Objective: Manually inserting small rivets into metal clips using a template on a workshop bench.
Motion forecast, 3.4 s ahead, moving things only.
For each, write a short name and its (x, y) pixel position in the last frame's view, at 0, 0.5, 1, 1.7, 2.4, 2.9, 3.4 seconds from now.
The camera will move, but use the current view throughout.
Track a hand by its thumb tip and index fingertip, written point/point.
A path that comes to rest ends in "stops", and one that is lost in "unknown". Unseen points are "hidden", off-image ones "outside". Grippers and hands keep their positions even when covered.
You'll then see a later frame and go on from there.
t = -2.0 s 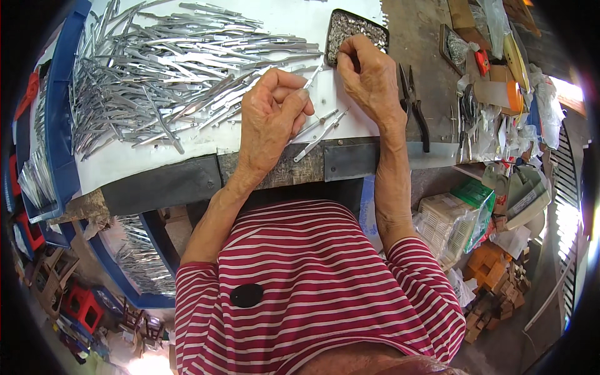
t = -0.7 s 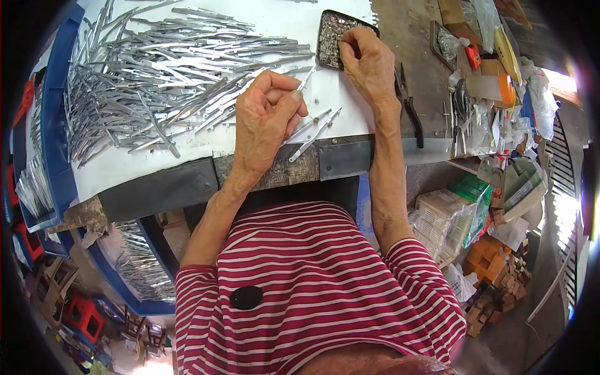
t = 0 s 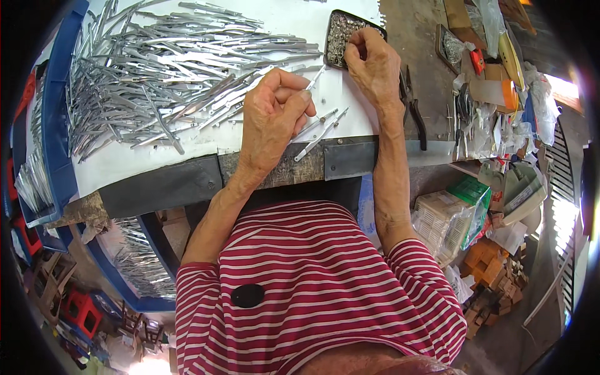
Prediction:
thin flat silver metal clip strip: (310, 84) (305, 77) (301, 76) (298, 74) (298, 79) stops
left hand: (306, 95)/(307, 91) (299, 87)/(300, 82) (297, 84)/(297, 79) stops
right hand: (353, 45)/(356, 42) (331, 58)/(334, 52) (313, 70)/(314, 61) (312, 79)/(309, 72) stops

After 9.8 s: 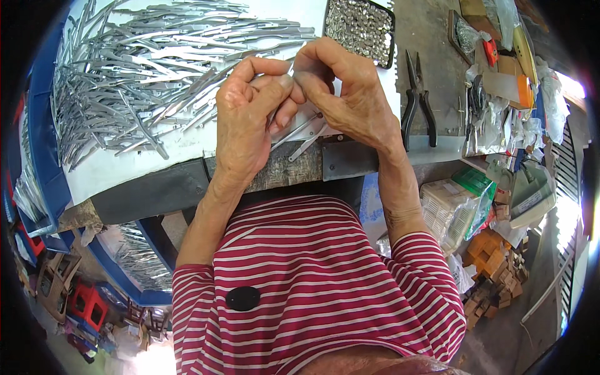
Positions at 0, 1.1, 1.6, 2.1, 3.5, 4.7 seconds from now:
right hand: (307, 74)/(305, 66) (305, 76)/(303, 68) (305, 74)/(304, 65) (311, 69)/(304, 61) (299, 68)/(301, 61) (294, 62)/(302, 52)

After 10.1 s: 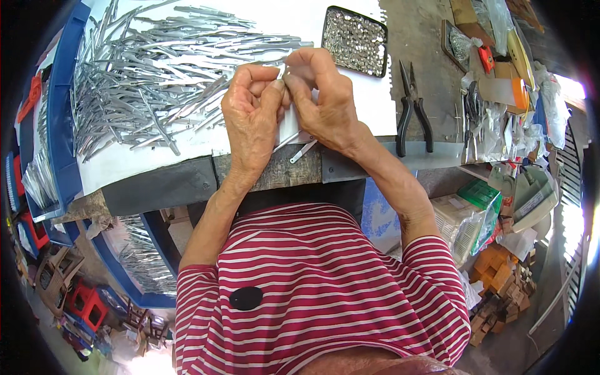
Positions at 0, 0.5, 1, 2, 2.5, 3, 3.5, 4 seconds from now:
right hand: (294, 75)/(295, 62) (292, 82)/(290, 69) (289, 89)/(289, 76) (285, 94)/(288, 78) (286, 98)/(286, 79) (285, 96)/(286, 79) (287, 95)/(290, 81) (296, 79)/(292, 70)

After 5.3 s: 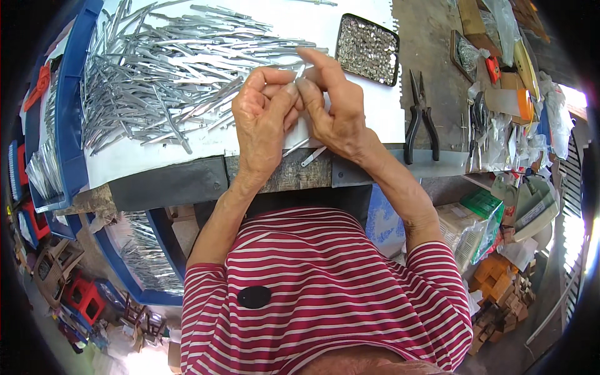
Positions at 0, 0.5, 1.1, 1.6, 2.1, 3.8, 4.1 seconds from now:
thin flat silver metal clip strip: (297, 77) (303, 73) (304, 76) (302, 74) (327, 90) (281, 85) (288, 88)
left hand: (293, 85)/(295, 80) (295, 83)/(299, 79) (301, 85)/(298, 79) (301, 85)/(291, 74) (314, 102)/(318, 95) (263, 98)/(267, 89) (269, 101)/(270, 96)
right hand: (305, 83)/(305, 53) (304, 72)/(305, 50) (308, 70)/(314, 45) (310, 61)/(312, 44) (365, 47)/(362, 41) (355, 43)/(359, 45) (352, 41)/(353, 43)

